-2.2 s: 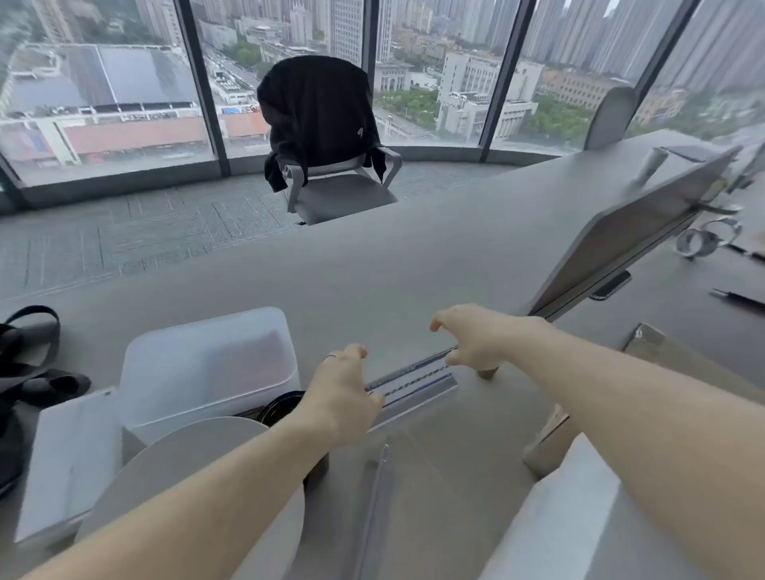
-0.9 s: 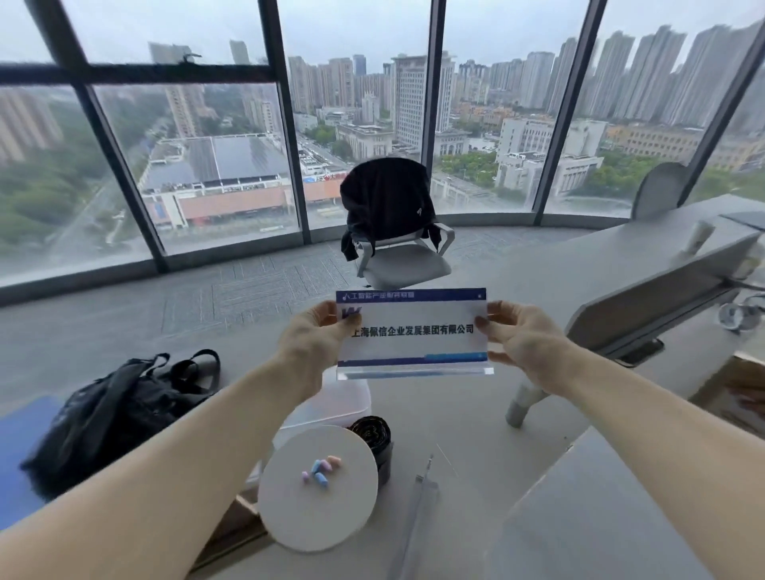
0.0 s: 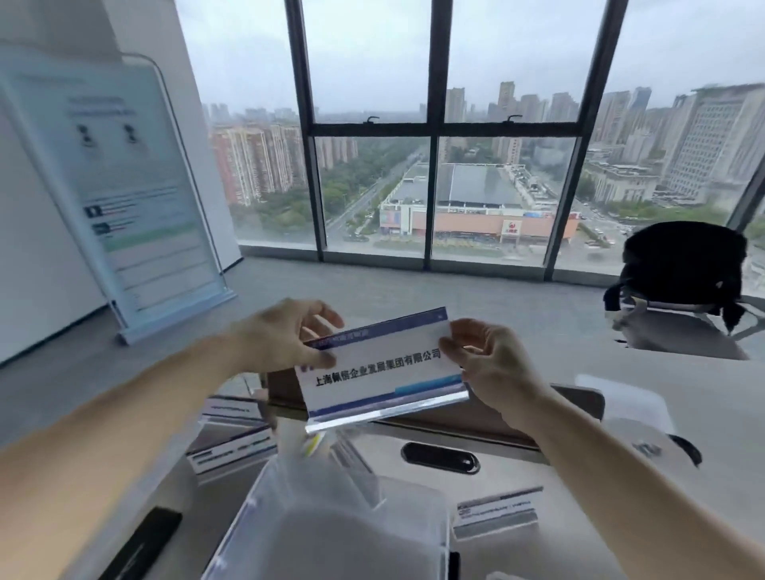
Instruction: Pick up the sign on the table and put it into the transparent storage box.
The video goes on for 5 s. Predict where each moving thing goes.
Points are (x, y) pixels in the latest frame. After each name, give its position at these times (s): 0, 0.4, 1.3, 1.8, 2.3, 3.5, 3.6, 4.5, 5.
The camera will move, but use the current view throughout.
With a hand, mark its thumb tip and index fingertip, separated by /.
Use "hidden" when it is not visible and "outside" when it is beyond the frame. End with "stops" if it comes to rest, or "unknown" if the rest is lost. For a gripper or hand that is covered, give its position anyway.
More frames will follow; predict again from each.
acrylic name sign with purple W logo: (380, 368) (243, 441) (271, 554) (277, 518) (269, 549) stops
acrylic name sign with blue oval logo: (715, 538) (715, 538) (715, 538) (715, 538) (715, 538) (715, 538) (715, 538) (663, 534) (672, 559)
left hand: (338, 369)/(345, 337) (246, 419)/(255, 422) (261, 548)/(264, 554) (255, 559)/(266, 513) (318, 508)/(321, 501) outside/(720, 565) outside/(707, 553) (640, 522)/(646, 525) (624, 523)/(624, 530)
right hand: (438, 345)/(433, 340) (301, 384)/(314, 368) (282, 552)/(277, 561) (271, 556)/(259, 555) (308, 522)/(298, 527) outside outside (722, 530)/(718, 524) (747, 561)/(737, 557)

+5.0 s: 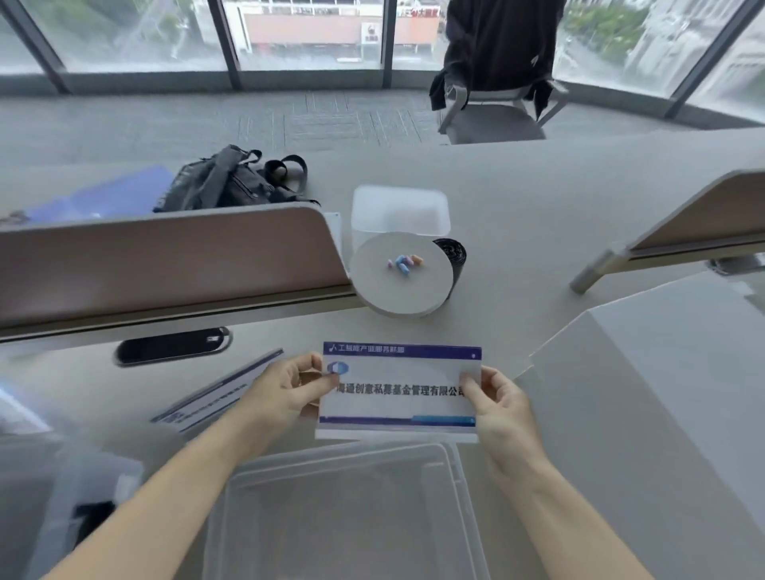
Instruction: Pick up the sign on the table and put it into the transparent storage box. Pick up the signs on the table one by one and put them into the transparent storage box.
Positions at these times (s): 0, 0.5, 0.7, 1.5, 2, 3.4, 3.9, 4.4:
acrylic name sign with blue oval logo: (400, 390) (95, 464) outside outside outside outside stops
left hand: (338, 378)/(338, 386) outside outside outside outside outside (12, 331)/(25, 290) (179, 398)/(188, 350)
right hand: (463, 374)/(455, 372) (184, 424)/(181, 420) outside outside outside outside (156, 320)/(189, 284) (248, 350)/(276, 322)

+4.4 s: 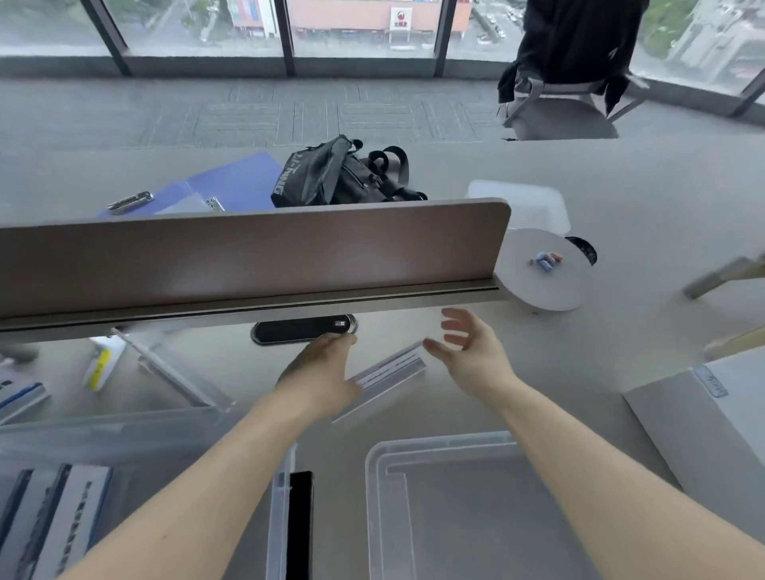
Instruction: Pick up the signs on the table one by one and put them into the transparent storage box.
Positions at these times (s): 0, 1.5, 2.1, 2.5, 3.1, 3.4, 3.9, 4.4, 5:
acrylic name sign with blue square logo: (385, 379) (245, 403) outside outside (132, 539) (120, 512) (123, 507) (121, 545) (121, 545)
left hand: (359, 381)/(354, 335) (215, 384)/(246, 383) outside outside (82, 561)/(88, 564) (54, 572)/(72, 563) (62, 558)/(66, 568) outside (52, 362)/(89, 342)
right hand: (424, 339)/(441, 313) (272, 298)/(264, 273) outside/(6, 551) outside/(79, 543) (135, 544)/(107, 557) (115, 554)/(90, 562) (101, 552)/(90, 553) (33, 431)/(35, 429) (115, 368)/(159, 338)

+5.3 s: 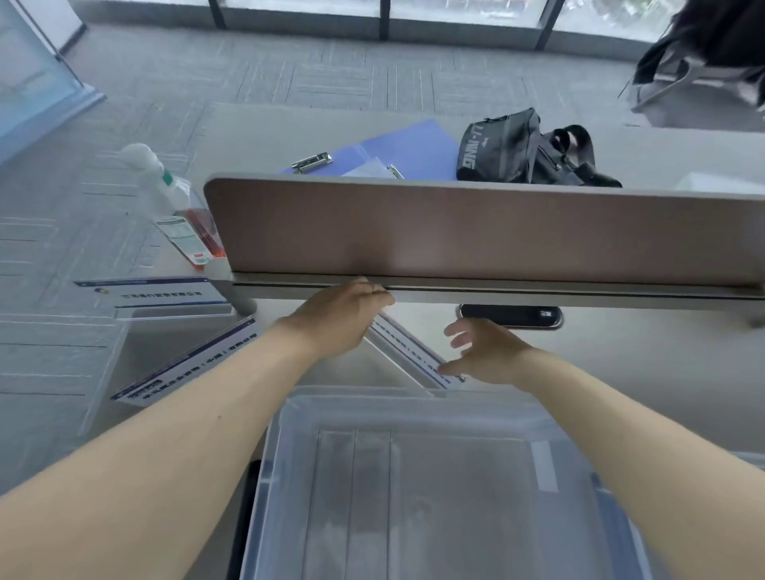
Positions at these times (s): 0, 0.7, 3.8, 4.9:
acrylic name sign with long company name: (409, 349) (413, 348) (423, 490) (418, 474)
left hand: (352, 316)/(380, 308) (370, 337)/(356, 343) (443, 542)/(418, 520) (71, 402)/(51, 366)
right hand: (437, 372)/(444, 336) (457, 338)/(448, 339) (421, 533)/(425, 509) (186, 363)/(201, 318)

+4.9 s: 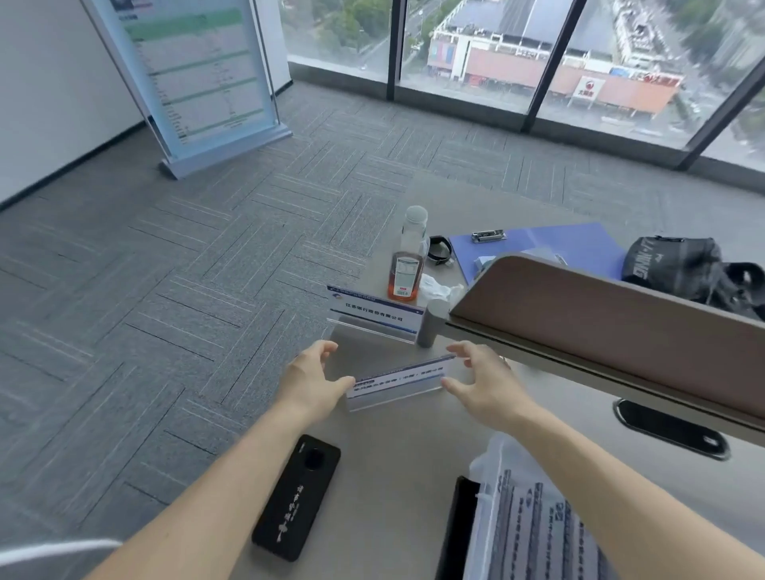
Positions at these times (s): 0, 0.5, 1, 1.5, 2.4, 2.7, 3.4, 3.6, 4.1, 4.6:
acrylic name sign with KPMG logo: (398, 383) (399, 379) (423, 341) outside outside outside outside outside outside outside
left hand: (354, 379)/(336, 347) (365, 391)/(363, 383) (379, 328)/(380, 331) outside outside outside outside outside outside outside/(644, 563)
right hand: (441, 379)/(447, 347) (439, 373)/(438, 358) (480, 330)/(484, 346) outside outside outside outside outside outside outside

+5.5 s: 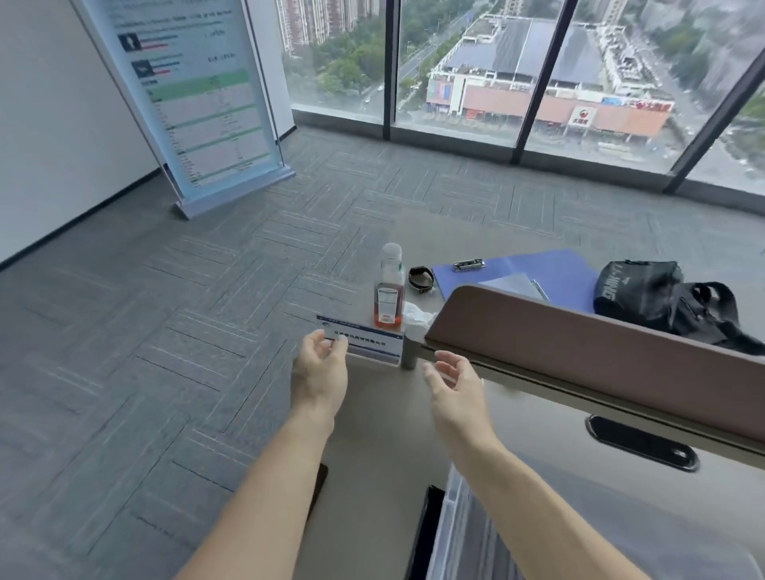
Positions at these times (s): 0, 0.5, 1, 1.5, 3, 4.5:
acrylic name sign with blue-yellow logo: (362, 341) (358, 342) (352, 353) (328, 374) outside outside
left hand: (338, 335)/(324, 328) (320, 335)/(310, 319) (310, 343)/(312, 344) (289, 382)/(292, 384) outside outside
right hand: (424, 363)/(430, 352) (383, 359)/(394, 357) (384, 362)/(396, 356) (362, 342)/(356, 340) outside outside

